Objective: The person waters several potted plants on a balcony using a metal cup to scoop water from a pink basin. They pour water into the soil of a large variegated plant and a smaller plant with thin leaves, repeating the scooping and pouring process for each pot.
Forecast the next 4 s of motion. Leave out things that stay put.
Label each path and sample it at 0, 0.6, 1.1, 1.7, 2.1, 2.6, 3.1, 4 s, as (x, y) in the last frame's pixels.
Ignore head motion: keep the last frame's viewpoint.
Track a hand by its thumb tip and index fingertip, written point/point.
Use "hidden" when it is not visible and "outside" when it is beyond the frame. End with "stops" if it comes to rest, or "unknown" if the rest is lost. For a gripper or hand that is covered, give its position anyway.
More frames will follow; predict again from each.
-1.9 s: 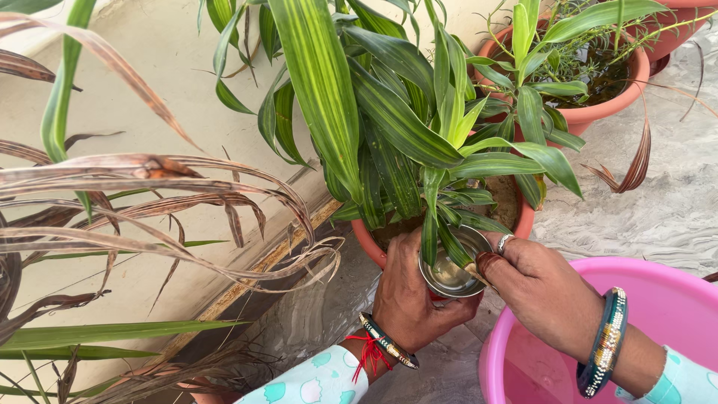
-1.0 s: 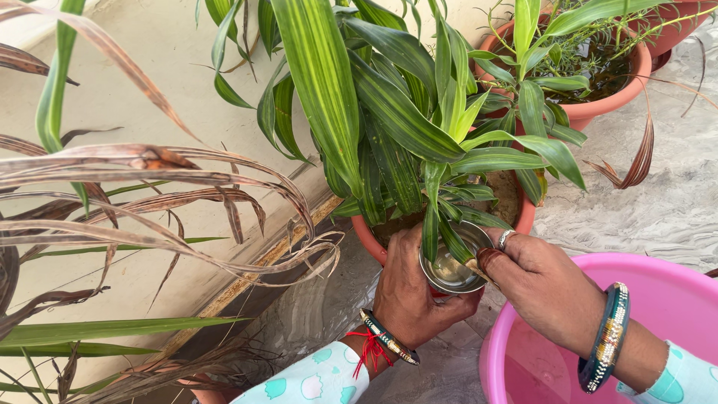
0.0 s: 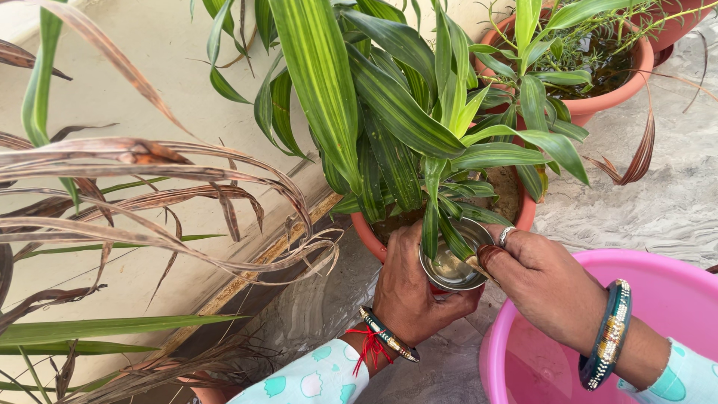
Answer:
right hand: (478, 249)/(470, 253) (481, 250)/(470, 249) (477, 249)/(468, 250) (477, 249)/(472, 258) (476, 248)/(463, 248) (475, 248)/(461, 243) (476, 248)/(464, 247) (475, 247)/(459, 237)

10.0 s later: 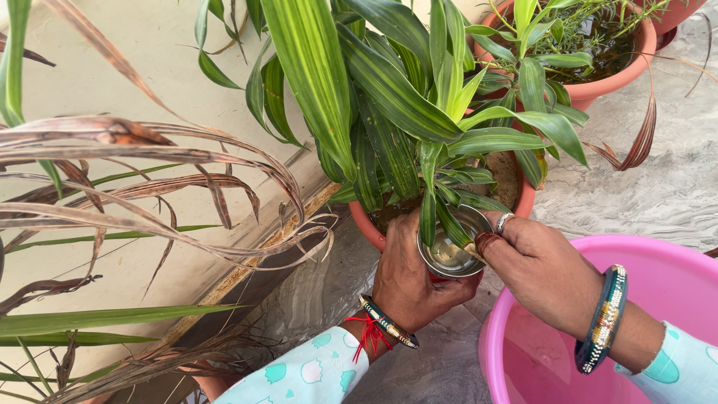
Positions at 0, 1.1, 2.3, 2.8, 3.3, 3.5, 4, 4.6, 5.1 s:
left hand: (476, 274)/(443, 205) (477, 277)/(438, 204) (467, 281)/(425, 219) (467, 283)/(431, 220) (466, 292)/(430, 224) (469, 295)/(430, 225) (468, 291)/(427, 226) (464, 288)/(420, 232) (465, 291)/(427, 228)
right hand: (475, 239)/(463, 233) (476, 237)/(467, 241) (485, 246)/(455, 230) (481, 241)/(453, 229) (482, 246)/(453, 230) (482, 247)/(449, 230) (480, 241)/(450, 221) stops

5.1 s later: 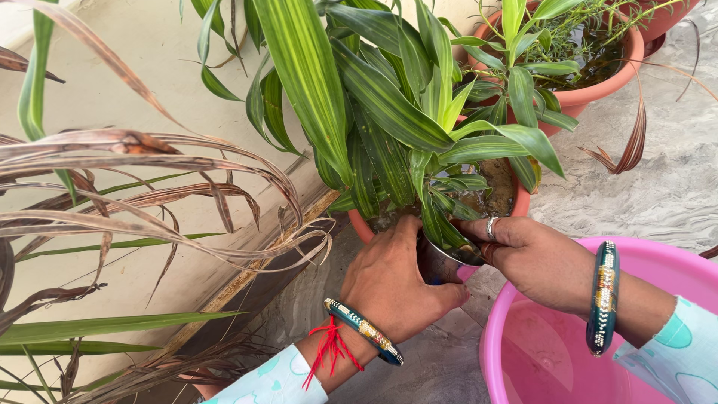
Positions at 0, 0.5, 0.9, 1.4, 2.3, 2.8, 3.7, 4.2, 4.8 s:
small steel cup: (448, 256) (441, 250) (440, 247) (440, 248) (445, 250) (443, 250) (421, 231) (445, 245) (449, 245)
left hand: (464, 296)/(426, 236) (457, 287)/(421, 228) (456, 286)/(415, 236) (452, 286)/(410, 236) (452, 286)/(412, 237) (452, 287)/(410, 237) (445, 266)/(386, 215) (460, 278)/(419, 216) (461, 281)/(422, 222)
right hand: (477, 248)/(447, 232) (478, 249)/(446, 234) (477, 246)/(445, 232) (478, 248)/(447, 235) (474, 244)/(444, 234) (473, 247)/(443, 237) (476, 236)/(448, 227) (461, 257)/(449, 260) (463, 259)/(460, 268)

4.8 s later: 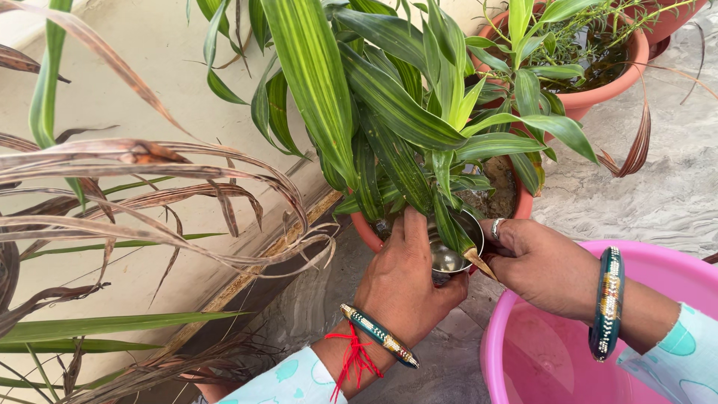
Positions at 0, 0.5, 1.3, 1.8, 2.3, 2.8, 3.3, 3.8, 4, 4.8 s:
right hand: (465, 257)/(461, 266) (464, 257)/(454, 260) (462, 257)/(466, 265) (474, 261)/(462, 260) (476, 262)/(467, 264) (476, 261)/(465, 261) (471, 259)/(463, 262) (481, 262)/(472, 262) stops

